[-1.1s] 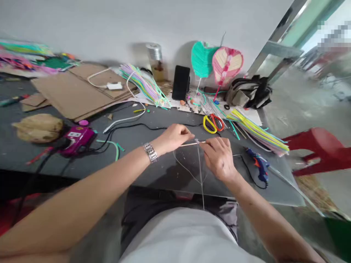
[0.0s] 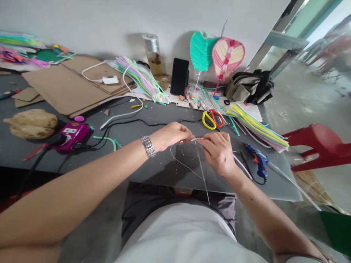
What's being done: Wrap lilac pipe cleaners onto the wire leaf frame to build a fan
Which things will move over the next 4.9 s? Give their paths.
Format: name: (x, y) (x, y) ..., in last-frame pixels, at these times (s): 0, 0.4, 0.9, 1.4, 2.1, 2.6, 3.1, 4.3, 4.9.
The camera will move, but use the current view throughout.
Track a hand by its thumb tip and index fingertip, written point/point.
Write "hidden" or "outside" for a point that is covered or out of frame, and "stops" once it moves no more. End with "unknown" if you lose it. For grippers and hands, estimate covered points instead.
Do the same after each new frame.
lilac pipe cleaner: (196, 140) (219, 159) (214, 160) (219, 157) (232, 172) (230, 193) (224, 202) (209, 208) (215, 125)
wire leaf frame: (201, 167) (201, 162) (196, 163) (195, 163) (191, 166) (193, 170) (192, 172) (199, 191) (198, 184)
left hand: (195, 139)/(193, 141) (199, 133)/(193, 136) (194, 134)/(189, 137) (192, 134)/(188, 137) (189, 140)/(185, 143) (196, 148)/(191, 149) (192, 152)/(188, 153) (196, 173)/(194, 176) (196, 166)/(194, 169)
right hand: (203, 143)/(196, 141) (215, 127)/(215, 127) (229, 167)/(229, 175) (224, 170)/(231, 169) (220, 162)/(221, 155) (205, 180)/(212, 193) (196, 195)/(199, 209) (188, 161)/(190, 153) (223, 77)/(231, 74)

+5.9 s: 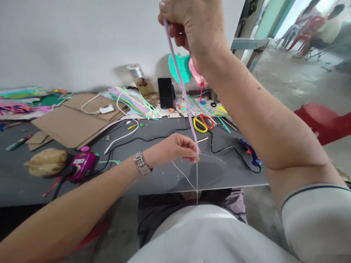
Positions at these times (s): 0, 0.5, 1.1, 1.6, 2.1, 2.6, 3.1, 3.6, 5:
lilac pipe cleaner: (183, 89) (189, 117) (174, 119) (157, 117) (158, 125) (172, 115) (146, 127) (144, 128) (176, 98)
right hand: (160, 7)/(166, 8) (195, 139)/(207, 145) (197, 150)/(202, 149) (194, 148)/(197, 147) (194, 147)/(196, 147) (192, 149)/(197, 146) (189, 146)/(192, 148) (190, 142)/(192, 145) (198, 145)/(201, 152)

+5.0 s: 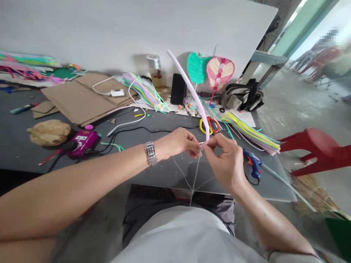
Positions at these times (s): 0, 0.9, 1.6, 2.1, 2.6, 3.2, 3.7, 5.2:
lilac pipe cleaner: (195, 95) (158, 163) (169, 173) (173, 175) (181, 160) (178, 147) (179, 182) (186, 138)
wire leaf frame: (196, 173) (190, 177) (196, 174) (201, 175) (198, 168) (197, 161) (194, 161) (187, 161)
left hand: (206, 151)/(201, 153) (196, 148)/(194, 153) (201, 151)/(197, 147) (205, 153)/(204, 145) (187, 141)/(180, 151) (139, 130)/(135, 137) (180, 153)/(176, 153) (186, 155)/(190, 153)
right hand: (206, 145)/(207, 153) (194, 162)/(191, 165) (199, 148)/(203, 154) (204, 150)/(207, 153) (209, 142)/(210, 145) (214, 140)/(215, 145) (208, 145)/(209, 149) (208, 133)/(211, 135)

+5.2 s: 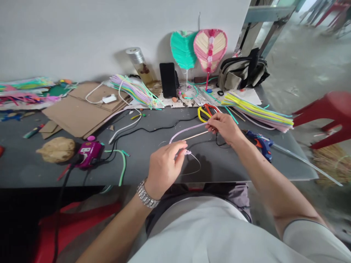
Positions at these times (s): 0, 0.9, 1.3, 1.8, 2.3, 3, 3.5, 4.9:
lilac pipe cleaner: (182, 131) (165, 127) (170, 118) (164, 125) (171, 125) (170, 122) (177, 121) (232, 51)
wire leaf frame: (188, 155) (186, 158) (185, 157) (185, 150) (183, 153) (183, 154) (188, 159) (137, 160)
left hand: (184, 150)/(188, 147) (188, 152)/(187, 149) (184, 150)/(182, 144) (184, 149)/(180, 150) (188, 148)/(187, 152) (188, 149)/(185, 155) (190, 156)/(187, 162) (139, 140)/(148, 143)
right hand: (206, 122)/(209, 123) (207, 131)/(205, 132) (189, 151)/(193, 153) (188, 148)/(193, 152) (189, 150)/(191, 155) (187, 151)/(190, 152) (188, 146)/(187, 150) (151, 130)/(161, 133)

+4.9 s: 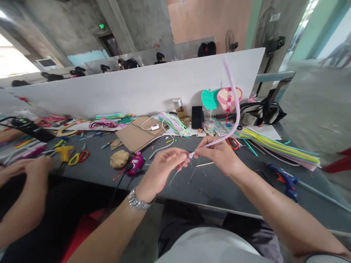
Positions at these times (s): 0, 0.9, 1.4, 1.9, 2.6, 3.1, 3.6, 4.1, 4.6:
lilac pipe cleaner: (238, 115) (193, 136) (186, 138) (194, 138) (202, 140) (211, 146) (212, 148) (216, 150) (218, 149)
wire leaf frame: (184, 167) (197, 173) (204, 177) (213, 180) (206, 183) (204, 186) stops
blue hot glue gun: (286, 179) (286, 179) (286, 179) (286, 179) (234, 172) (223, 173) (224, 179) (221, 182) (220, 182)
left hand: (187, 155)/(189, 158) (186, 164)/(185, 168) (191, 169)/(189, 172) (197, 170)/(194, 174) (195, 172)/(194, 175) stops
right hand: (193, 150)/(198, 153) (189, 155)/(193, 162) (308, 188)/(313, 190) (287, 177)/(285, 181) (228, 183)/(226, 182) (216, 184)/(216, 185) (214, 185)/(220, 191) stops

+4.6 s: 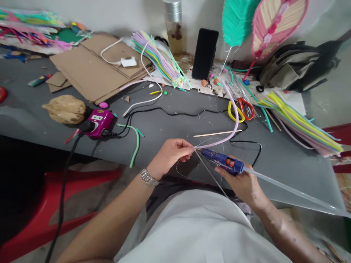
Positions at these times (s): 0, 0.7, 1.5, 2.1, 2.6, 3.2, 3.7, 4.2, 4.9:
lilac pipe cleaner: (237, 121) (233, 119) (238, 119) (236, 119) (238, 119) (235, 122) (233, 122) (241, 124) (277, 137)
wire leaf frame: (205, 166) (203, 164) (204, 165) (204, 165) (204, 165) (204, 166) (205, 164) (207, 167) (220, 173)
blue hot glue gun: (225, 161) (220, 160) (220, 162) (219, 161) (218, 163) (263, 151) (308, 163) (296, 161) (296, 161)
left hand: (195, 150)/(194, 152) (194, 150)/(192, 152) (195, 150)/(191, 153) (194, 150)/(191, 153) (194, 151)/(191, 153) (194, 150)/(191, 152) (197, 150)/(191, 153) (199, 152)/(194, 154) (210, 149)/(207, 152)
right hand: (216, 167)/(220, 169) (215, 164)/(226, 171) (216, 166)/(226, 172) (216, 166)/(227, 173) (217, 167)/(227, 173) (245, 161)/(245, 162) (294, 162)/(290, 168) (291, 172)/(295, 167) (213, 147)/(211, 147)

